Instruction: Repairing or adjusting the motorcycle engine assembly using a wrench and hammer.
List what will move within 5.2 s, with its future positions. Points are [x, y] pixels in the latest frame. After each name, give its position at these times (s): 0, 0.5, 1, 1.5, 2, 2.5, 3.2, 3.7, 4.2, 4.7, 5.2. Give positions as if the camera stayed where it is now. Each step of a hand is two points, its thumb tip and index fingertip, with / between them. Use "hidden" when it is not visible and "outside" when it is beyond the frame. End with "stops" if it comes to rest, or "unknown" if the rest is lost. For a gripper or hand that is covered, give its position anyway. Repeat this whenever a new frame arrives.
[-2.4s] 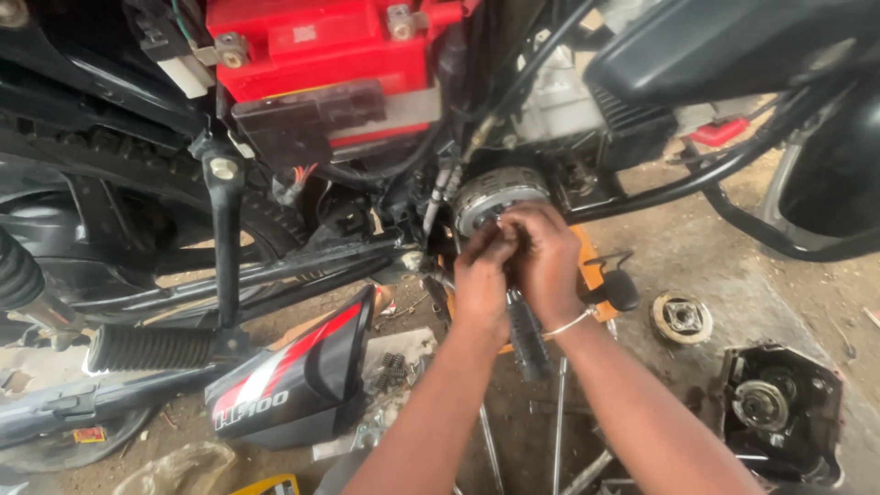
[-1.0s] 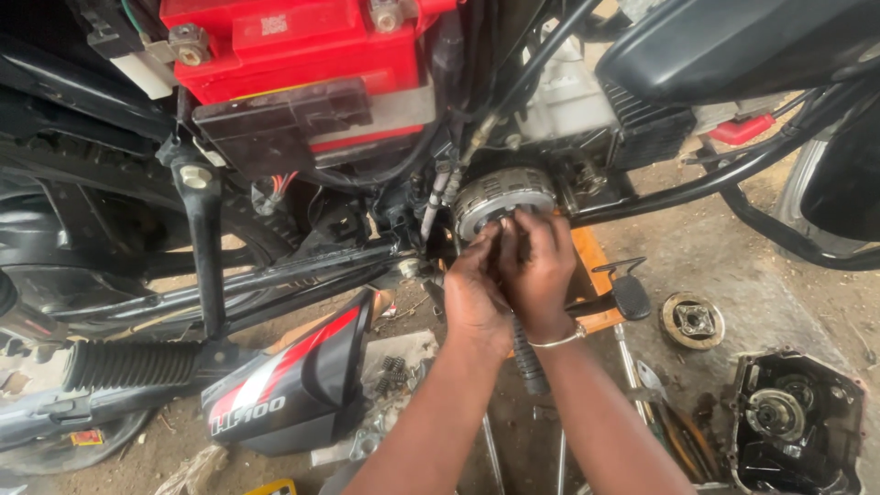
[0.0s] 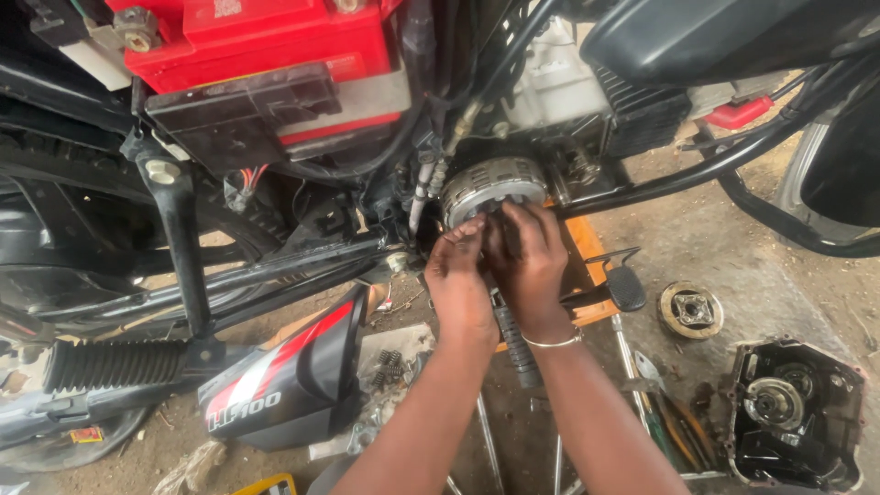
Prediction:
left hand: [474, 233]/[478, 225] [486, 232]/[492, 224] [478, 230]/[489, 219] [479, 234]/[486, 224] [483, 229]/[492, 225] stops
right hand: [495, 225]/[509, 204] [493, 220]/[513, 212] [506, 229]/[515, 211] [507, 234]/[513, 219] [507, 235]/[510, 224] [507, 238]/[515, 211] [511, 237]/[512, 216] [505, 239]/[512, 210] [512, 231]/[514, 214] [510, 230]/[512, 217] [506, 228]/[507, 223]

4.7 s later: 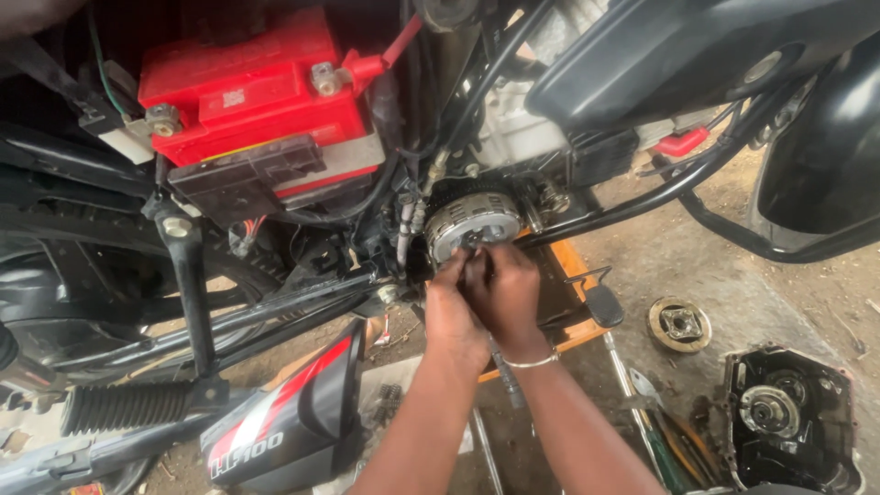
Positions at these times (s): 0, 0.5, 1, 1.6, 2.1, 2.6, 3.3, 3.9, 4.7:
left hand: [459, 255]/[470, 251] [458, 260]/[468, 248] [459, 259]/[471, 247] [459, 258]/[469, 249] [470, 257]/[479, 242] [497, 260]/[484, 245] [505, 268]/[473, 239] [546, 405]/[552, 354] [541, 442]/[553, 397]
right hand: [483, 254]/[483, 242] [479, 252]/[479, 247] [483, 256]/[481, 243] [487, 255]/[487, 231] [490, 256]/[489, 230] [483, 253]/[487, 233] [491, 259]/[485, 236] [548, 446]/[550, 420] [579, 401]/[578, 395]

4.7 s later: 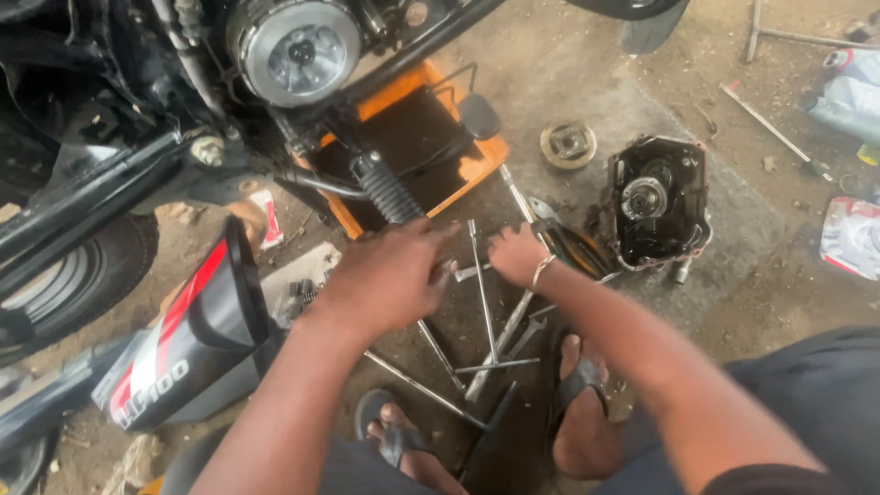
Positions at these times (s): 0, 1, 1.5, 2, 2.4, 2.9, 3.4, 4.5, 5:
steel hammer with metal handle: [514, 316] [514, 316] [530, 301] [572, 301] [572, 203] [565, 222] [587, 31] [538, 88] outside
steel chisel: [488, 267] [532, 298] [464, 227] [370, 94] [375, 32] [383, 33] [390, 31] outside outside
left hand: [445, 271]/[452, 226] [496, 310]/[543, 248] [522, 232]/[517, 229] [437, 123]/[445, 62] [451, 74]/[444, 39] [437, 55]/outside [442, 49]/outside [405, 21]/outside [387, 15]/outside
right hand: [505, 258]/[504, 253] [556, 276]/[524, 279] [512, 299]/[543, 303] [571, 285]/[574, 297] [541, 229]/[540, 221] [529, 250]/[526, 247] [569, 79]/[538, 108] [522, 132]/[515, 150] [644, 107]/[647, 93]

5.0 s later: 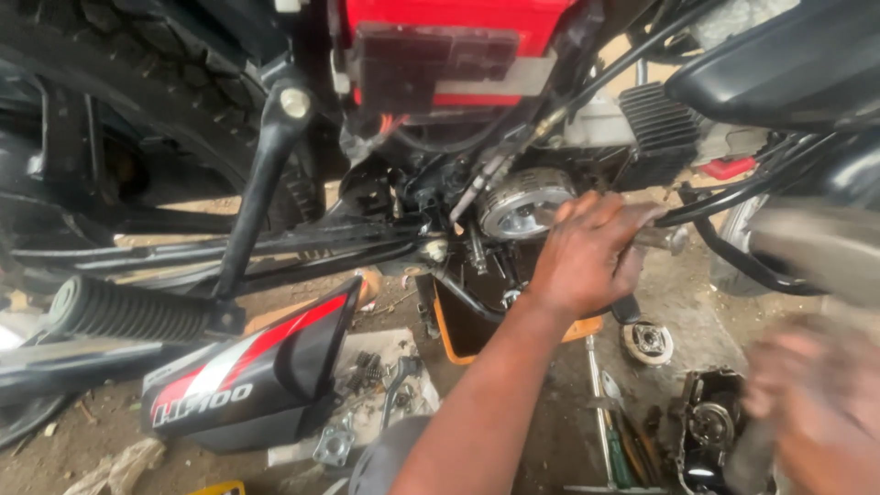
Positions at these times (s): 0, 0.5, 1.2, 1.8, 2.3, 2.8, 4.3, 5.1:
steel hammer with metal handle: [825, 296] [858, 356] [812, 394] [775, 333] [802, 363] [831, 354] [755, 406] [760, 363]
steel chisel: [612, 230] [617, 248] [623, 258] [617, 257] [617, 239] [611, 233] [601, 246] [624, 266]
left hand: [635, 251]/[659, 208] [643, 272]/[665, 240] [657, 281]/[659, 262] [654, 276]/[659, 255] [649, 260]/[670, 224] [641, 252]/[658, 211] [646, 282]/[637, 258] [657, 290]/[655, 265]
right hand: [770, 378]/[774, 367] [782, 366]/[763, 388] [781, 404]/[728, 407] [787, 361]/[740, 371] [762, 371]/[729, 392] [785, 377]/[751, 387] [722, 422]/[691, 419] [714, 383]/[688, 378]

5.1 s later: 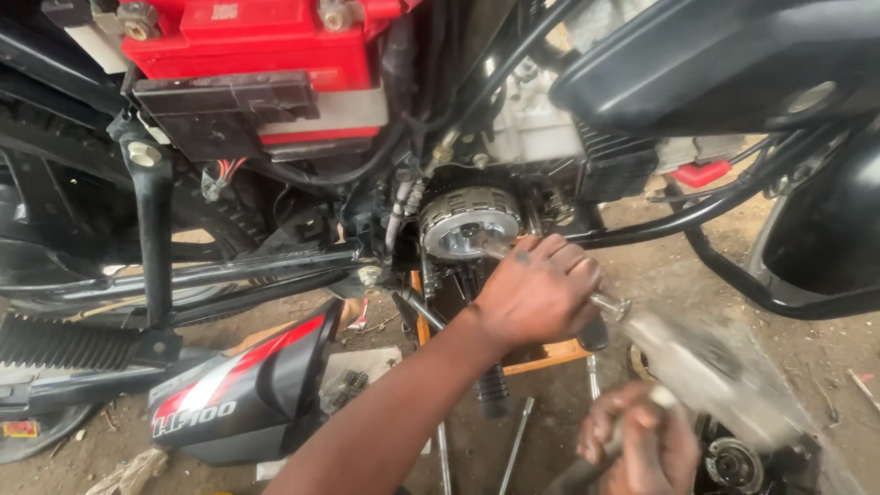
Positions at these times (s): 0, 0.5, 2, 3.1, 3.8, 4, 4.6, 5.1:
steel hammer with metal handle: [681, 392] [678, 453] [832, 373] [787, 431] outside outside [801, 420] [824, 460]
steel chisel: [554, 278] [553, 273] [548, 252] [544, 256] [548, 254] [558, 263] [549, 262] [536, 261]
left hand: [591, 304]/[585, 277] [588, 302]/[582, 272] [579, 278]/[569, 238] [586, 281]/[577, 242] [591, 284]/[584, 243] [604, 289]/[593, 244] [589, 293]/[587, 264] [582, 279]/[578, 256]
right hand: [642, 411]/[621, 403] [642, 402]/[621, 408] [838, 440]/[783, 429] [757, 447]/[753, 460] [808, 418]/[767, 420] outside/[837, 408] [773, 449]/[722, 460] [806, 491]/[737, 478]

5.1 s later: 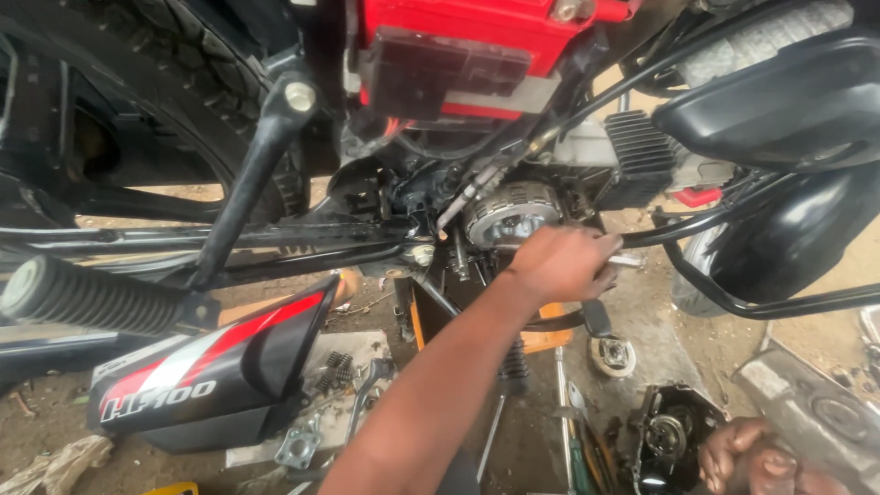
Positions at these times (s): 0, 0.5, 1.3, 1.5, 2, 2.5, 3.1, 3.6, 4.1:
steel hammer with metal handle: [804, 419] [797, 437] [692, 343] [782, 459] [853, 396] [782, 402] [748, 417] [777, 403] [801, 397]
steel chisel: [568, 253] [595, 261] [601, 267] [605, 272] [598, 278] [598, 266] [603, 276] [603, 279] [603, 265]
left hand: [612, 271]/[607, 251] [634, 289]/[633, 263] [645, 290]/[637, 263] [650, 291]/[639, 267] [636, 307]/[631, 282] [641, 285]/[630, 266] [637, 296]/[629, 276] [639, 309]/[639, 282] [644, 286]/[636, 264]
right hand: [792, 444]/[735, 439] [766, 453]/[723, 444] [718, 365]/[680, 378] [767, 390]/[712, 393] [860, 409]/[786, 417] [787, 419]/[719, 416] [705, 351]/[666, 367] [796, 405]/[733, 416] [800, 402]/[738, 418]

